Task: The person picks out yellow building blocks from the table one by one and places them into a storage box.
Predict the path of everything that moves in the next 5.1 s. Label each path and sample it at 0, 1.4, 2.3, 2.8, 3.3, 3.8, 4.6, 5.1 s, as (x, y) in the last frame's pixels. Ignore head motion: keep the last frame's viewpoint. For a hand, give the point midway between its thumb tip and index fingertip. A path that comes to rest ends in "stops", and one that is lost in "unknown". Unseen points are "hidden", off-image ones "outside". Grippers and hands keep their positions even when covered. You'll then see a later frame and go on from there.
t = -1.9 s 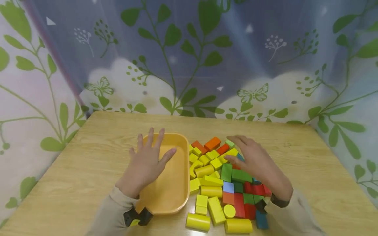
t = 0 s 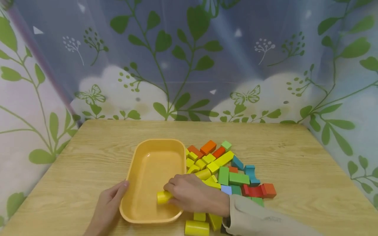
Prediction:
yellow cylinder block: (166, 197) (161, 213) stops
yellow rectangular block: (216, 222) (215, 214) (178, 177) (162, 181) stops
short yellow cylinder block: (228, 216) (228, 216) (228, 216) (228, 216) (228, 216) (228, 216) (210, 203) (172, 186)
left hand: (132, 177) (129, 186) stops
right hand: (169, 191) (207, 222) (181, 178) (165, 177) (177, 175) (180, 159) (206, 201) (172, 184)

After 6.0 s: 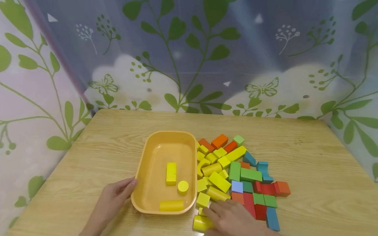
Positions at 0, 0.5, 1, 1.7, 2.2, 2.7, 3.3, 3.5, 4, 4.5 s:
yellow cylinder block: (203, 224) (203, 227) (160, 191) (166, 191) stops
yellow rectangular block: (220, 182) (220, 182) (220, 182) (220, 182) (216, 182) (205, 159) (166, 162) (168, 157) (171, 161) (171, 161)
right hand: (202, 220) (198, 224) (165, 190) (209, 174) (216, 179) (207, 163) (174, 161) (176, 156) (194, 147) (233, 153)

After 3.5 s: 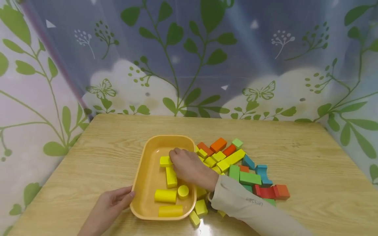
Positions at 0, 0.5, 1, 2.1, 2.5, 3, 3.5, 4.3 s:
long yellow block: (235, 157) (235, 157) (234, 158) (165, 156) (164, 156) (171, 158) stops
yellow cube block: (220, 155) (220, 155) (220, 155) (220, 155) (220, 155) (220, 155) (220, 155) (193, 152)
right hand: (174, 160) (193, 150) (232, 156) (172, 152) (171, 157) (195, 142) (218, 154) (191, 152)

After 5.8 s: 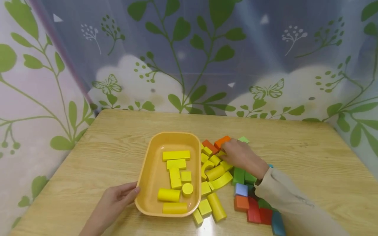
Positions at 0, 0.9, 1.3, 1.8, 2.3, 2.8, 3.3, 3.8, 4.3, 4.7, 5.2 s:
small yellow block: (221, 155) (189, 158) (189, 164) stops
yellow cube block: (227, 165) (227, 165) (227, 165) (227, 165) (226, 164) (188, 156) (157, 178) (162, 180) stops
small yellow cube block: (201, 147) (201, 147) (201, 147) (201, 147) (201, 147) (201, 147) (201, 147) (203, 141) (204, 136) (205, 131) (188, 145)
right hand: (222, 155) (191, 158) (191, 162) (222, 158) (224, 162) (189, 155) (159, 175) (186, 140) (203, 147) (202, 132) (186, 144)

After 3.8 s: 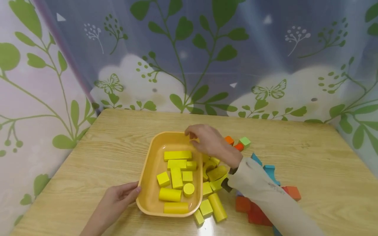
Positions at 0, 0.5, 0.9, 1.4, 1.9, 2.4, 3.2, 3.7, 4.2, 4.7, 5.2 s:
small yellow cube block: (205, 142) (206, 136) (207, 131) (190, 145) (188, 145) stops
yellow cylinder block: (217, 173) (217, 173) (217, 173) (217, 173) (217, 173) (217, 173) (217, 173) (219, 171) (166, 169) (157, 179) (159, 177)
right hand: (188, 140) (204, 147) (203, 133) (188, 144) (188, 143) (187, 143) (219, 170) (222, 163) (172, 158) (161, 168) (211, 172)

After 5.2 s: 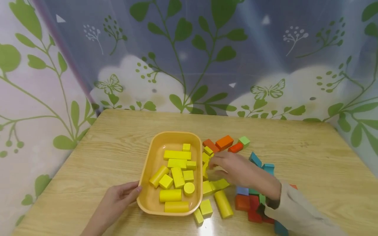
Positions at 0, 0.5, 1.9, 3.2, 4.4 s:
yellow cylinder block: (223, 204) (219, 207) (193, 160) stops
yellow arch block: (220, 184) (220, 184) (220, 184) (219, 177) (170, 152)
right hand: (210, 171) (214, 205) (192, 160) (227, 169) (179, 149)

